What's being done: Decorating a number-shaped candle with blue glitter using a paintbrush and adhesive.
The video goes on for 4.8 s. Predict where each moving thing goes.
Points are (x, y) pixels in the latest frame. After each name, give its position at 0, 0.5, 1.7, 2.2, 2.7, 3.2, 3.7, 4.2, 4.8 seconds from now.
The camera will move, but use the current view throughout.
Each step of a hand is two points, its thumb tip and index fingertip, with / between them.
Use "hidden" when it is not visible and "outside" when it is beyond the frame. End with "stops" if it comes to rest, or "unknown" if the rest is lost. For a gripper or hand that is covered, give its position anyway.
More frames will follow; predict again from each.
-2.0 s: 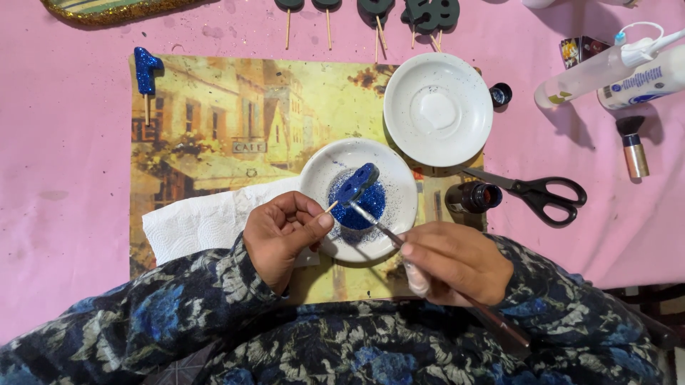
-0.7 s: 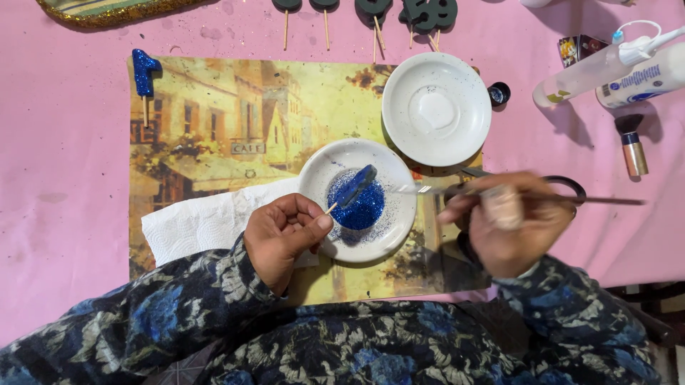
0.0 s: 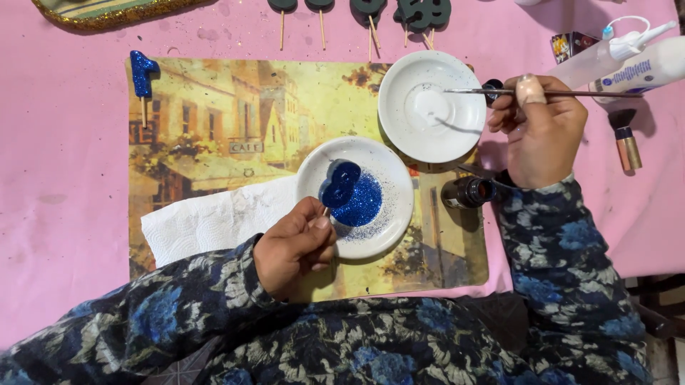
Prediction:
blue glitter number 8 candle on a stick: (341, 185) (348, 187) (363, 194) stops
long thin paintbrush: (541, 93) (521, 91) (443, 296) (431, 294) (424, 291) (477, 249) (472, 259) (449, 279) (453, 279)
left hand: (327, 222)/(321, 225) (332, 223)/(350, 235) (343, 235)/(354, 252) stops
right hand: (518, 86)/(512, 84) (530, 76)/(520, 92) (416, 294)/(407, 264) (412, 292)/(393, 270) (408, 287)/(391, 270) (431, 250)/(419, 227) (433, 255)/(423, 232) (420, 278)/(407, 263) (425, 275)/(411, 261)

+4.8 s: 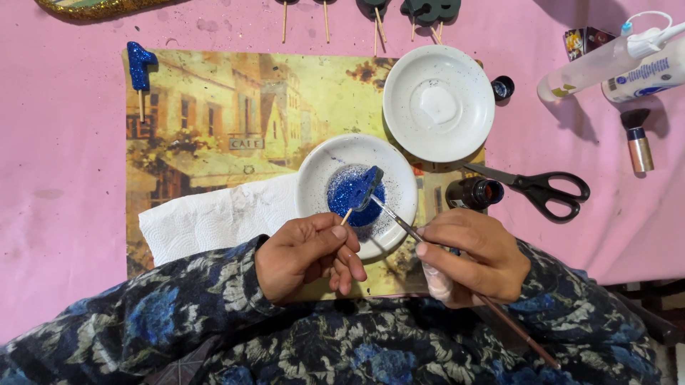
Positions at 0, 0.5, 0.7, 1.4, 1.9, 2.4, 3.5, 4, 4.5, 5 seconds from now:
long thin paintbrush: (460, 277) (458, 271) (458, 278) (461, 266) (476, 172) (460, 168) (507, 209) (476, 263) (441, 287) (447, 289)
right hand: (431, 273)/(418, 259) (431, 272)/(418, 250) (428, 273)/(416, 256) (432, 260)/(419, 245) (462, 179)/(449, 180) (456, 171)/(442, 172) (468, 228)/(453, 202) (433, 254)/(426, 237) (410, 272)/(399, 261) (413, 276)/(403, 262)

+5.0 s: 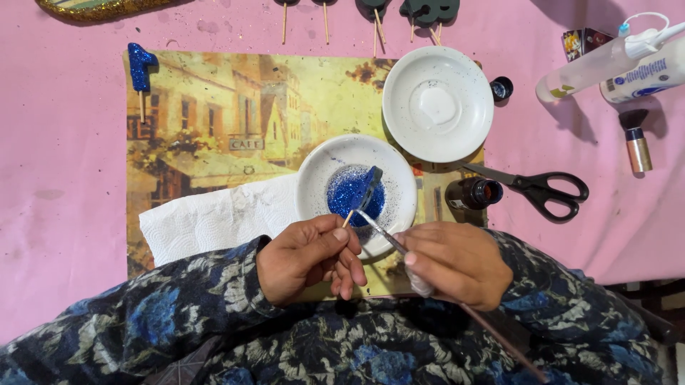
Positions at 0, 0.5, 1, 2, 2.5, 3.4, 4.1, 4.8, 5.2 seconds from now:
blue glitter number 8 candle on a stick: (366, 189) (367, 191) (360, 182) (360, 165) (366, 174) (370, 196) stops
long thin paintbrush: (447, 291) (494, 247) (602, 127) (499, 104) (496, 106) (485, 115) stops
brown glitter bottle with white label: (473, 194) (473, 194) (473, 194) (473, 194) (473, 194) (479, 190) (425, 203) (420, 208) (417, 211)
left hand: (344, 233)/(361, 250) (345, 234)/(362, 251) (345, 223)/(358, 235) (340, 208)/(348, 204) (346, 214)/(356, 214) (363, 232)/(368, 247) (371, 226)/(376, 243) stops
right hand: (413, 278)/(403, 264) (441, 258)/(438, 218) (590, 123)/(575, 119) (524, 86)/(511, 97) (543, 86)/(527, 95) (456, 194)/(482, 148) (412, 223)/(425, 168) (415, 238)/(413, 181) (417, 242)/(411, 184)

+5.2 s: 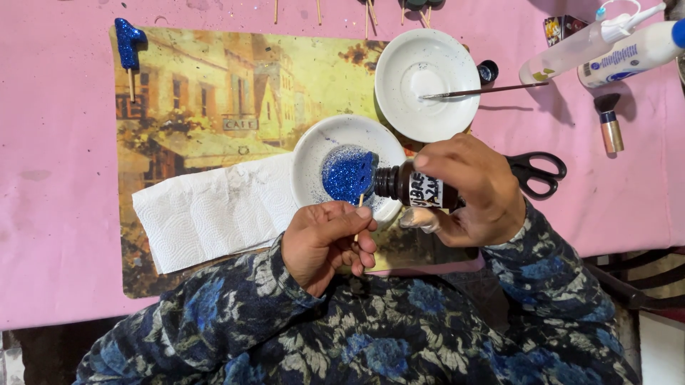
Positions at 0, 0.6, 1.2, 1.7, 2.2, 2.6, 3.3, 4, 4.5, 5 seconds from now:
blue glitter number 8 candle on a stick: (365, 174) (367, 175) (367, 174) (368, 177) (373, 182) (376, 182) (376, 181) (377, 183) (374, 192) (371, 193)
brown glitter bottle with white label: (423, 186) (427, 187) (418, 196) (432, 182) (443, 176) (439, 182) (441, 182) (442, 186) (437, 173) (440, 174)
left hand: (367, 208)/(372, 227) (369, 209)/(373, 227) (369, 209)/(373, 227) (369, 213)/(372, 229) (371, 226)/(371, 237) (372, 229)/(372, 238) (372, 227)/(374, 234) (373, 230)/(376, 237) (371, 235)/(372, 248) (368, 239)/(367, 252)
right hand: (416, 221)/(411, 161) (421, 222)/(419, 160) (417, 233)/(417, 171) (424, 213)/(429, 150) (428, 208)/(439, 149) (432, 213)/(438, 149) (430, 215)/(443, 149) (429, 215)/(443, 155) (429, 200)/(439, 145) (431, 195)/(441, 144)

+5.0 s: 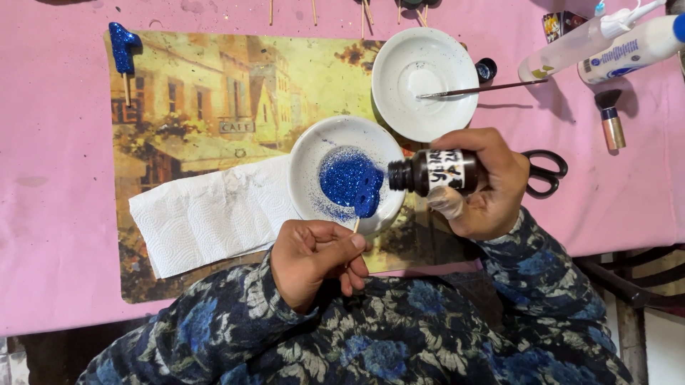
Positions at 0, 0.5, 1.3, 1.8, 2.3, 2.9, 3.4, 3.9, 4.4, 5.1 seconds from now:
blue glitter number 8 candle on a stick: (367, 192) (364, 198) (351, 186) (355, 196) (356, 202) (356, 202) (358, 197) (355, 197) stops
brown glitter bottle with white label: (437, 173) (449, 164) (439, 165) (440, 172) (438, 173) (435, 179) (435, 181) (427, 174) (425, 185) (424, 173)
left hand: (365, 239)/(364, 252) (352, 238)/(355, 240) (320, 204)/(322, 199) (324, 215)/(324, 207) (324, 216)/(325, 207) (326, 215)/(326, 208) (331, 228)/(327, 224) (328, 231)/(325, 230) (328, 233)/(325, 235) (327, 234)/(324, 236)
right hand: (428, 195)/(437, 144) (461, 178)/(452, 132) (442, 185)/(445, 128) (438, 200)/(439, 140) (444, 197)/(437, 141) (439, 204)/(434, 150) (424, 205)/(434, 147) (421, 194)/(430, 147) (417, 209)/(427, 154) (417, 195)/(426, 144)

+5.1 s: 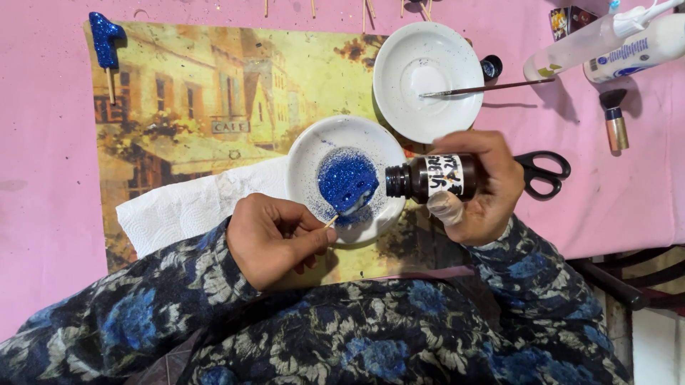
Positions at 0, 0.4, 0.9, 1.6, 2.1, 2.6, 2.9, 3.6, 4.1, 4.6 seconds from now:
brown glitter bottle with white label: (433, 178) (435, 181) (421, 188) (419, 187) (424, 190) (413, 193) (416, 191) (402, 208) (403, 212) (398, 216)
left hand: (328, 236)/(325, 238) (327, 232)/(323, 236) (328, 233)/(324, 237) (331, 232)/(327, 238) (332, 229)/(329, 235) (330, 227)/(328, 237) (330, 228)/(330, 238) (329, 228)/(332, 236) (329, 219)/(331, 227) (332, 214)/(329, 221)
right hand: (428, 200)/(435, 147) (427, 205)/(432, 152) (417, 213)/(421, 157) (412, 207)/(419, 158) (416, 215)/(426, 150) (404, 219)/(416, 165) (405, 217)/(411, 161) (396, 237)/(406, 177) (396, 244)/(404, 183) (394, 246)/(405, 181)

